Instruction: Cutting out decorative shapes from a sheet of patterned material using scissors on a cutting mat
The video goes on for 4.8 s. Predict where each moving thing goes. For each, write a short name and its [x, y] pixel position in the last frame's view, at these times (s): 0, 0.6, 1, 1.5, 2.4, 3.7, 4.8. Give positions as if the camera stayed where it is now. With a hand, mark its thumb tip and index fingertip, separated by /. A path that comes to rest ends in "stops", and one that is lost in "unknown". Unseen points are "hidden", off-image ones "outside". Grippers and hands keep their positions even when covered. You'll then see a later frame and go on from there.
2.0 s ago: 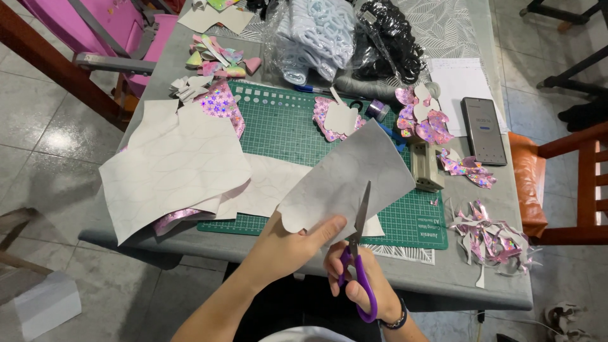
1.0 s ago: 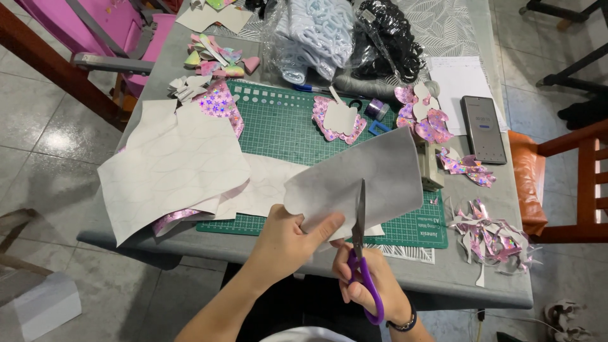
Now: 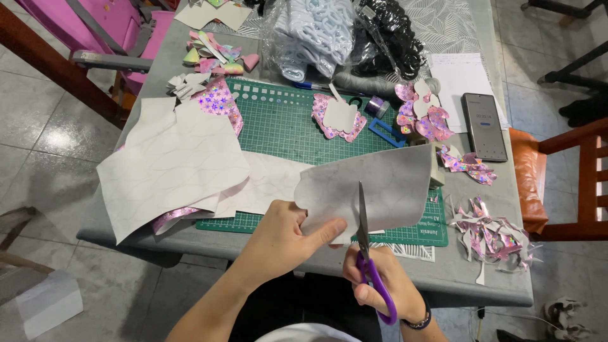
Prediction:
purple-handled scissors: [366, 253] [368, 251] [371, 254] [370, 254] [375, 255] [364, 256] [361, 272]
small white-backed pink patterned sheet: [366, 193] [371, 200] [371, 204] [376, 212] [378, 216] [365, 205] [363, 203]
left hand: [343, 224]/[288, 236] [347, 223]/[305, 240] [346, 226]/[309, 244] [349, 226]/[312, 243] [348, 230]/[302, 240] [348, 222]/[318, 247] [352, 207]/[350, 222]
right hand: [359, 289]/[360, 283] [365, 290]/[362, 279] [365, 293]/[374, 283] [374, 299]/[372, 281] [373, 296]/[386, 279] [349, 287]/[356, 283] [346, 288]/[340, 280]

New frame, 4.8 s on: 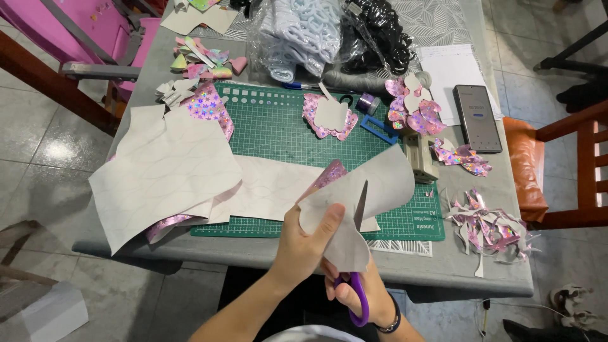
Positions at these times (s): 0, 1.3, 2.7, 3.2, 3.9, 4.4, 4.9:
purple-handled scissors: [354, 272] [361, 278] [359, 255] [358, 252] [360, 255] stops
small white-backed pink patterned sheet: [353, 201] [352, 210] [349, 219] [351, 223] [350, 229] [352, 233] [347, 231]
left hand: [342, 207]/[342, 221] [341, 217]/[347, 208] [334, 225]/[332, 203] [337, 219]/[339, 217] [334, 220]/[336, 227] [338, 224]/[334, 234] [335, 224]/[338, 229]
right hand: [339, 289]/[335, 280] [351, 283]/[331, 288] [352, 288]/[358, 288] [351, 293]/[342, 268] [351, 295]/[359, 285] [354, 301]/[349, 274] [358, 300]/[366, 280]

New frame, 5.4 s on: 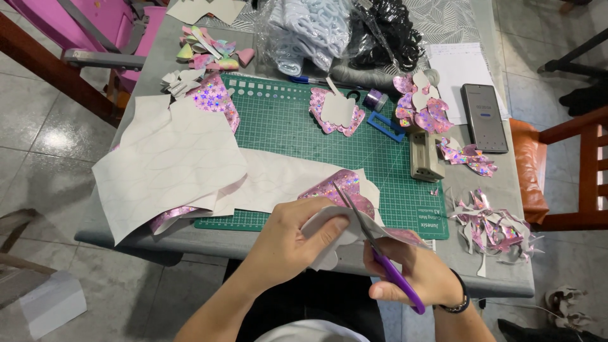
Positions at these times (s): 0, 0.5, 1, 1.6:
small white-backed pink patterned sheet: [353, 229] [361, 232] [361, 231] [357, 216]
left hand: [343, 220]/[344, 227] [357, 220]/[362, 224] [355, 219]/[357, 225] [346, 212]/[333, 227]
right hand: [370, 293]/[383, 275] [366, 291]/[361, 287] [350, 281]/[361, 271] [352, 271]/[359, 269]

